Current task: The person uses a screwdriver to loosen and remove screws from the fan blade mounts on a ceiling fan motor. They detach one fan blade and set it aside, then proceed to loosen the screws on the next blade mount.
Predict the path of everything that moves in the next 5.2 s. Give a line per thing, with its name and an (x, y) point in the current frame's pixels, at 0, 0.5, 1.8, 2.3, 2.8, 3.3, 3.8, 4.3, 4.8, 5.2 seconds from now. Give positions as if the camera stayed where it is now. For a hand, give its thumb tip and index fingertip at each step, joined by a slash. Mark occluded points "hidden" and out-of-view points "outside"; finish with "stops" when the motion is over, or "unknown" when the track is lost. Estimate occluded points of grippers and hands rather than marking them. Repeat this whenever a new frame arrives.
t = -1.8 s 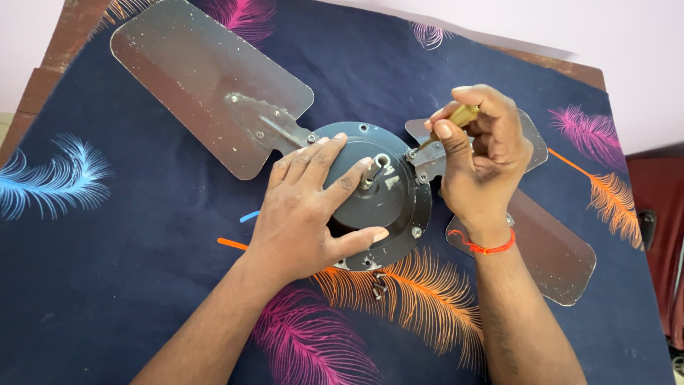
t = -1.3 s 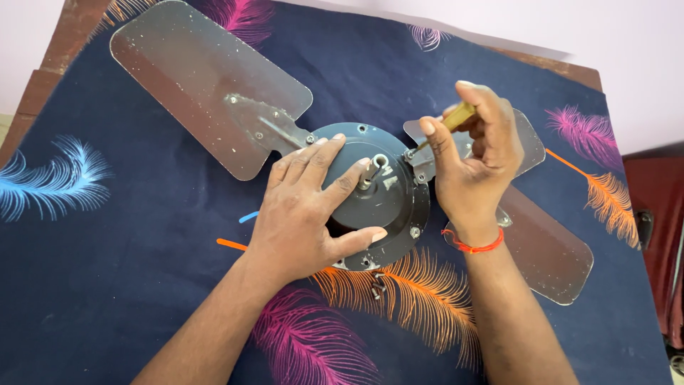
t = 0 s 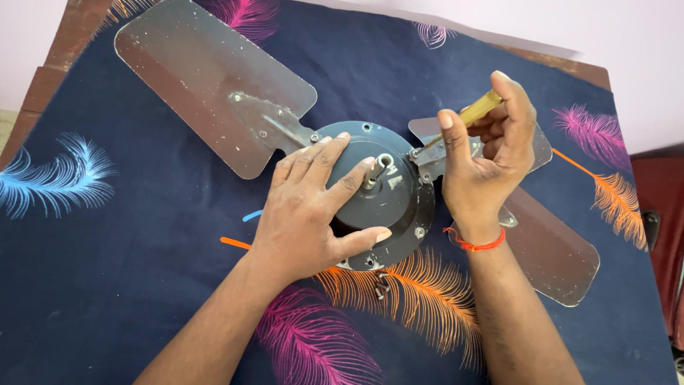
right hand: (445, 113)/(496, 84) (439, 122)/(473, 86) (438, 117)/(480, 91) (439, 121)/(469, 92) (444, 121)/(477, 92) stops

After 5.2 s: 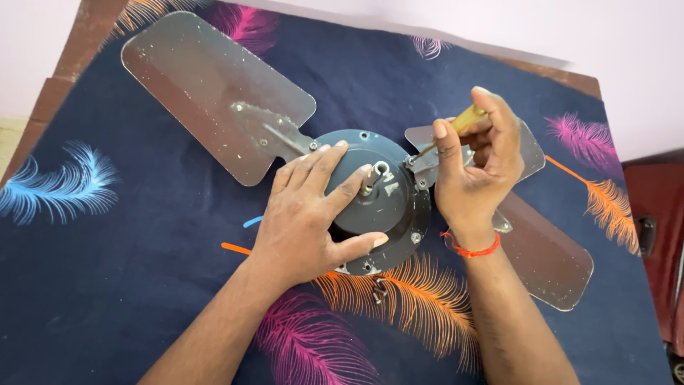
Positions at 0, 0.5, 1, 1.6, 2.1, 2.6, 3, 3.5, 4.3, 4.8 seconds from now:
right hand: (439, 123)/(476, 98) (440, 125)/(479, 100) (443, 125)/(487, 100) (446, 125)/(487, 101) (440, 127)/(482, 99) (436, 130)/(482, 104) (435, 129)/(472, 110) (438, 124)/(481, 101) (451, 121)/(490, 96) (444, 122)/(490, 100)

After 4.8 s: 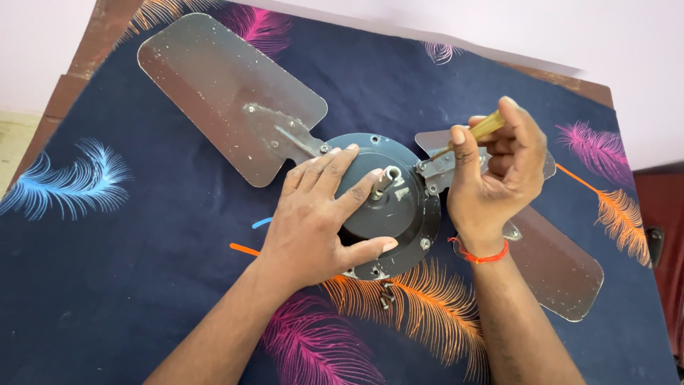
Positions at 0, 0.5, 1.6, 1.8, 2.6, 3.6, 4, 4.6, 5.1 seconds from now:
right hand: (455, 128)/(503, 107) (470, 131)/(505, 97) (444, 134)/(484, 97) (445, 129)/(487, 99) (454, 132)/(489, 97) (452, 127)/(496, 96) (448, 125)/(492, 92) (443, 126)/(490, 92) (448, 132)/(486, 89)

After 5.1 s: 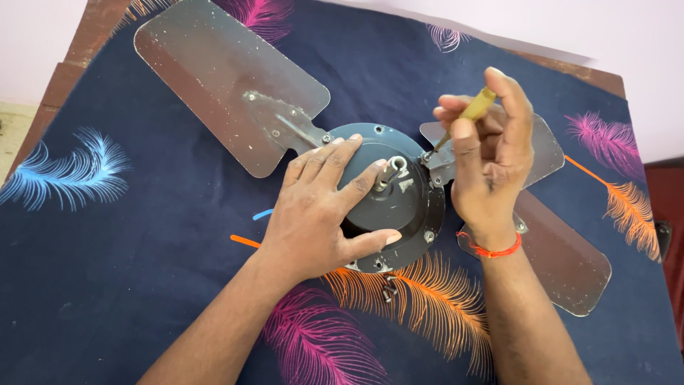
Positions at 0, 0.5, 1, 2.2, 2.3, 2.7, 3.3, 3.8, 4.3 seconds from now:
right hand: (452, 122)/(494, 77) (463, 123)/(501, 77) (460, 118)/(496, 76) (451, 122)/(495, 85) (450, 123)/(488, 87) (453, 121)/(504, 81) (456, 121)/(507, 83) (450, 124)/(503, 90) (452, 123)/(508, 90)

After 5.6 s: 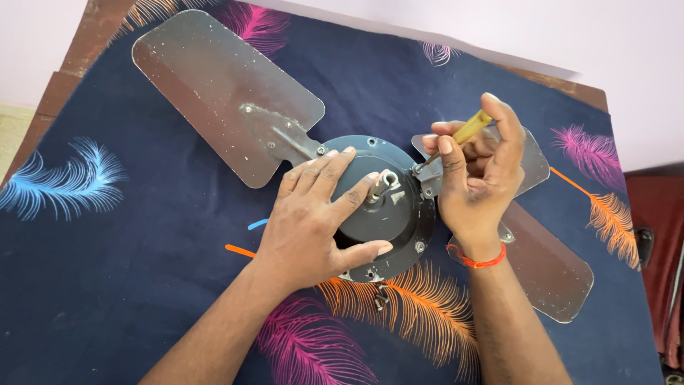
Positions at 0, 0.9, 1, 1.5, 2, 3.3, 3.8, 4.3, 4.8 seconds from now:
yellow-handled screwdriver: (460, 137) (455, 139) (453, 139) (451, 139) (470, 135) (466, 136) (462, 135) (466, 142) (477, 139)
right hand: (443, 136)/(485, 105) (434, 137)/(473, 111) (433, 137)/(470, 112) (430, 140)/(460, 115) (448, 132)/(491, 103) (444, 133)/(495, 105) (442, 132)/(481, 104) (467, 129)/(499, 116) (534, 111)/(490, 134)

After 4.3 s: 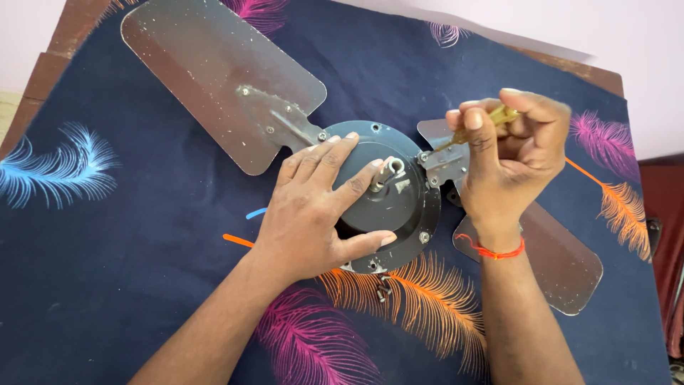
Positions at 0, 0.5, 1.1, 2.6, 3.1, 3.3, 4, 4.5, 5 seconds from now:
yellow-handled screwdriver: (472, 129) (484, 127) (452, 123) (476, 127) (474, 109) (472, 110) (487, 107) (486, 112) (474, 115)
right hand: (474, 115)/(508, 101) (546, 97)/(498, 122) (489, 87)/(466, 115) (535, 94)/(486, 122) (479, 89)/(507, 70) (486, 95)/(500, 80) (466, 99)/(523, 72) (467, 104)/(522, 79) (458, 107)/(508, 80)

